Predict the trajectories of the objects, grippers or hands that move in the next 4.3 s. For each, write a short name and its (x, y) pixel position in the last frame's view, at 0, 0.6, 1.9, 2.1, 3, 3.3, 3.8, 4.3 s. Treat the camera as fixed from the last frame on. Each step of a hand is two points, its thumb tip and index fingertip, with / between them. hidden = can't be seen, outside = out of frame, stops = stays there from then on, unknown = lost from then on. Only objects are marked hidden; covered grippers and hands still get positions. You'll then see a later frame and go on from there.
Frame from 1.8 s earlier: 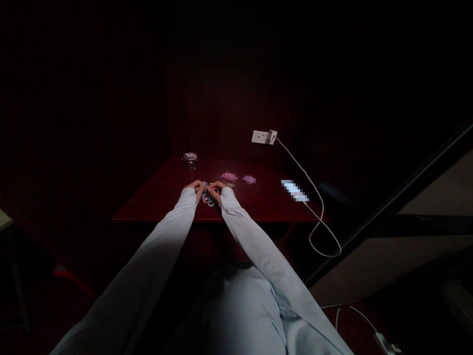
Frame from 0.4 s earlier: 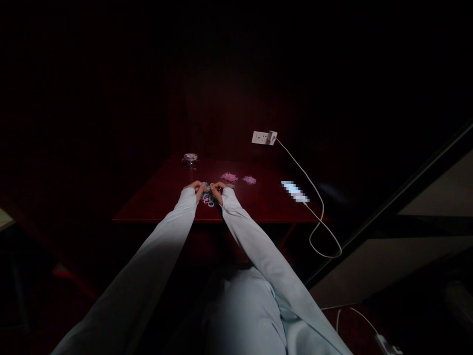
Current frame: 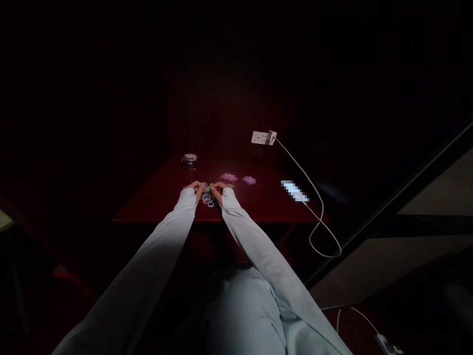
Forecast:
right hand: (208, 185)/(210, 190) (208, 186)/(211, 191) (234, 182)/(235, 182) (235, 182)/(235, 183) unknown

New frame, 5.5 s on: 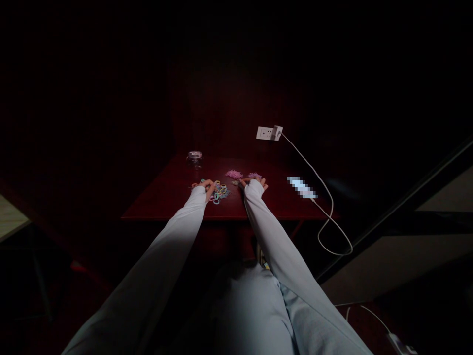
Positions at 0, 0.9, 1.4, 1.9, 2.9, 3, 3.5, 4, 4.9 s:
right hand: (242, 179)/(242, 181) (242, 179)/(241, 182) (247, 184)/(246, 182) (244, 185)/(243, 183) (245, 183)/(242, 179) (240, 181)/(234, 178) (219, 182)/(217, 181) (219, 183)/(218, 186) (221, 181)/(220, 187)

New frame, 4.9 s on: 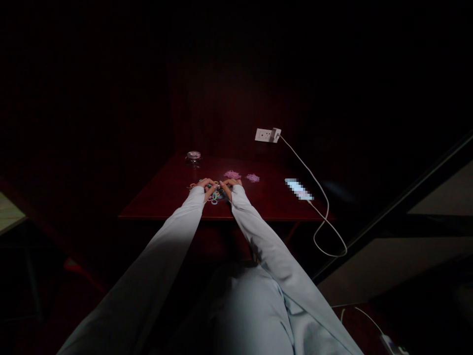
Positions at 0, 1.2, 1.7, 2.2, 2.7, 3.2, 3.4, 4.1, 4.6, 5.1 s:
right hand: (220, 182)/(219, 187) (237, 175)/(236, 181) (234, 179)/(235, 183) (220, 190)/(218, 185) (226, 192)/(224, 189) (223, 195)/(223, 194) (224, 194)/(223, 193) (224, 190)/(226, 189) stops

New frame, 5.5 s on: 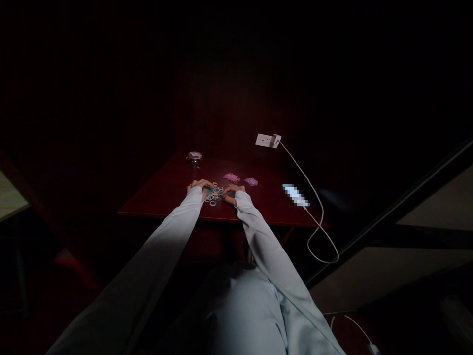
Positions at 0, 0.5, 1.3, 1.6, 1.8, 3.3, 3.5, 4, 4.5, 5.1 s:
left hand: (205, 191)/(213, 191) (207, 190)/(213, 192) (220, 190)/(217, 191) (220, 192)/(219, 192) (218, 191)/(217, 192) (214, 187)/(213, 189) (215, 186)/(213, 189) (215, 188)/(214, 190) (217, 186)/(216, 191) (218, 189)/(216, 192)
right hand: (223, 197)/(222, 193) (221, 199)/(224, 199) (217, 196)/(220, 197) (219, 196)/(221, 197) (219, 195)/(220, 194) (222, 185)/(223, 188) (221, 183)/(220, 187) (217, 187)/(218, 177) (216, 187)/(217, 178) (217, 187)/(214, 186)

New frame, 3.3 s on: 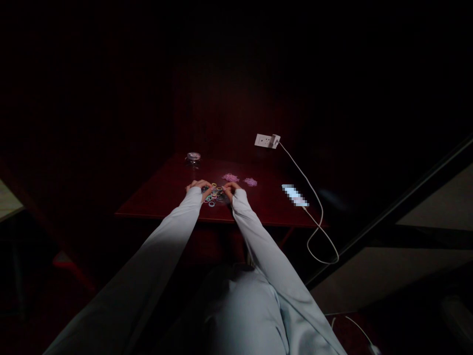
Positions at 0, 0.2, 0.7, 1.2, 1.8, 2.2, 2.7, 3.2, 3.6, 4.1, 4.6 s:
right hand: (221, 186)/(222, 189) (220, 184)/(219, 188) (216, 187)/(217, 177) (215, 188)/(215, 178) (216, 188)/(213, 187) (219, 187)/(214, 187) (215, 196)/(216, 193) (215, 200)/(213, 199) stops

